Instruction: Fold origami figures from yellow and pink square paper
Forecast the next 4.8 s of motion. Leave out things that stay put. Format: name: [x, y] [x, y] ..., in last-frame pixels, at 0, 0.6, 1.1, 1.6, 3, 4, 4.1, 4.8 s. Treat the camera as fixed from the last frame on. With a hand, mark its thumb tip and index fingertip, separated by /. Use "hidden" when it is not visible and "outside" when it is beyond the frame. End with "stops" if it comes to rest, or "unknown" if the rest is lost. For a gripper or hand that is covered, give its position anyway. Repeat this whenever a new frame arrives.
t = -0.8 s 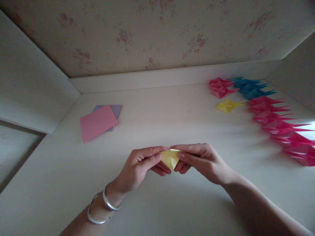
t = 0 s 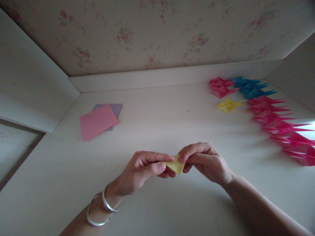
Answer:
yellow origami boat: [176, 165] [174, 166] [173, 166] [171, 162] [167, 146] [167, 146] [166, 145] [168, 153]
left hand: [167, 165]/[175, 161] [172, 163]/[177, 162] [172, 163]/[176, 161] [168, 159]/[176, 157] [165, 151]/[163, 141] [164, 149]/[166, 141] [163, 148]/[164, 139] [158, 151]/[167, 151]
right hand: [183, 158]/[181, 161] [182, 161]/[176, 166] [181, 161]/[176, 167] [172, 155]/[170, 160] [172, 154]/[167, 151] [177, 145]/[171, 142] [176, 147]/[171, 145] [173, 152]/[167, 152]

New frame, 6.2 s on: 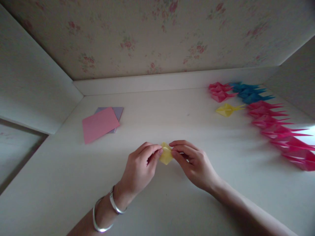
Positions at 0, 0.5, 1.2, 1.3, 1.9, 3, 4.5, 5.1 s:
yellow origami boat: [166, 154] [168, 159] [165, 148] [164, 144] [165, 147] [170, 153] [177, 148] [231, 121]
left hand: [160, 152]/[164, 151] [160, 157]/[167, 157] [149, 140]/[149, 142] [145, 138]/[146, 141] [151, 141]/[151, 143] [167, 157]/[165, 150] [163, 153]/[168, 152] [161, 153]/[167, 154]
right hand: [174, 152]/[169, 154] [174, 153]/[168, 156] [182, 143]/[176, 146] [186, 142]/[180, 145] [182, 140]/[176, 140] [186, 137]/[182, 136] [196, 147]/[192, 146] [248, 126]/[244, 125]

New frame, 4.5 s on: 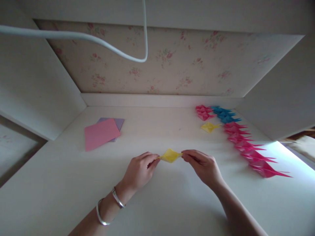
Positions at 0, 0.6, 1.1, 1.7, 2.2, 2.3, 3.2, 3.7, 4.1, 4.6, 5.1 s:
yellow origami boat: [170, 155] [211, 136] [211, 136] [213, 133] stops
pink square paper sheet: [101, 134] [101, 134] [101, 134] [101, 134] [101, 134] [101, 134] [102, 131] [101, 130] [101, 129] [122, 131] [163, 150]
left hand: [159, 160]/[163, 160] [157, 161]/[161, 162] [157, 162]/[161, 165] [157, 163]/[160, 166] [157, 162]/[161, 166] [157, 162]/[162, 166] [99, 143]/[102, 139] [94, 141]/[100, 141] [94, 138]/[96, 139] [118, 135]/[117, 140] [148, 148]/[149, 145]
right hand: [185, 155]/[182, 155] [224, 140]/[221, 140] [226, 138]/[223, 139] [226, 136]/[225, 139] [226, 138]/[223, 132] [230, 138]/[224, 130] [200, 164]/[195, 160] [199, 164]/[194, 160] [199, 165]/[193, 160] [189, 159]/[187, 154] [175, 156]/[179, 135]

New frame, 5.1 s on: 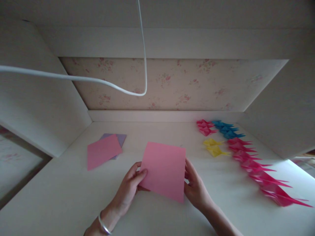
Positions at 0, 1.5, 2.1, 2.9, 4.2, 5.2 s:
pink square paper sheet: [164, 170] [164, 172] [164, 185] [162, 192] [161, 189] [160, 186]
left hand: [148, 168]/[150, 164] [151, 177]/[147, 163] [158, 191]/[161, 173] [160, 190]/[161, 172] [156, 187]/[157, 168] [155, 185]/[155, 167]
right hand: [177, 177]/[180, 154] [179, 171]/[177, 175] [175, 173]/[175, 164] [170, 178]/[167, 168] [174, 171]/[169, 167] [173, 170]/[170, 183]

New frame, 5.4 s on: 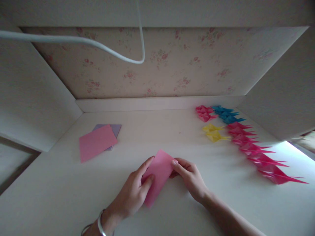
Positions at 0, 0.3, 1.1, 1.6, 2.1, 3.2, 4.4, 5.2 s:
pink square paper sheet: [158, 176] [159, 178] [159, 178] [159, 180] [158, 182] [160, 181] stops
left hand: [152, 174]/[154, 157] [153, 175]/[155, 158] [154, 176]/[155, 157] [152, 171]/[156, 158] [153, 171]/[157, 159] [154, 172]/[160, 174] [156, 174]/[159, 180] [154, 173]/[158, 178]
right hand: [171, 160]/[168, 170] [171, 160]/[168, 171] [171, 159]/[168, 171] [171, 159]/[168, 171] [171, 159]/[170, 172] [176, 156]/[175, 169] [175, 157]/[176, 173] [170, 159]/[173, 175]

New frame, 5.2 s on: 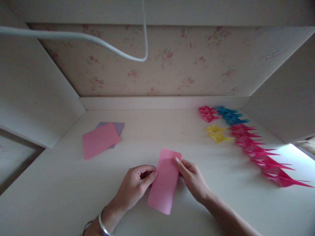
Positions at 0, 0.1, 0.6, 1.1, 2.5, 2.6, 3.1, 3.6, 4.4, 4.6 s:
pink square paper sheet: [165, 180] [164, 178] [161, 173] [160, 171] [155, 162] [156, 161] [154, 160] [155, 154] [163, 160] [164, 162]
left hand: [158, 172]/[161, 177] [157, 170]/[160, 175] [153, 165]/[156, 167] [152, 164]/[153, 168] [146, 160]/[146, 160] [146, 160]/[146, 160] [145, 158]/[145, 160] [147, 160]/[146, 162] [155, 170]/[159, 165] [157, 174]/[161, 177]
right hand: [174, 159]/[176, 174] [173, 158]/[174, 173] [171, 158]/[172, 173] [167, 164]/[169, 181] [160, 176]/[165, 190] [160, 176]/[168, 191] [162, 172]/[172, 189] [168, 164]/[165, 154] [172, 168]/[167, 175] [173, 166]/[167, 171]

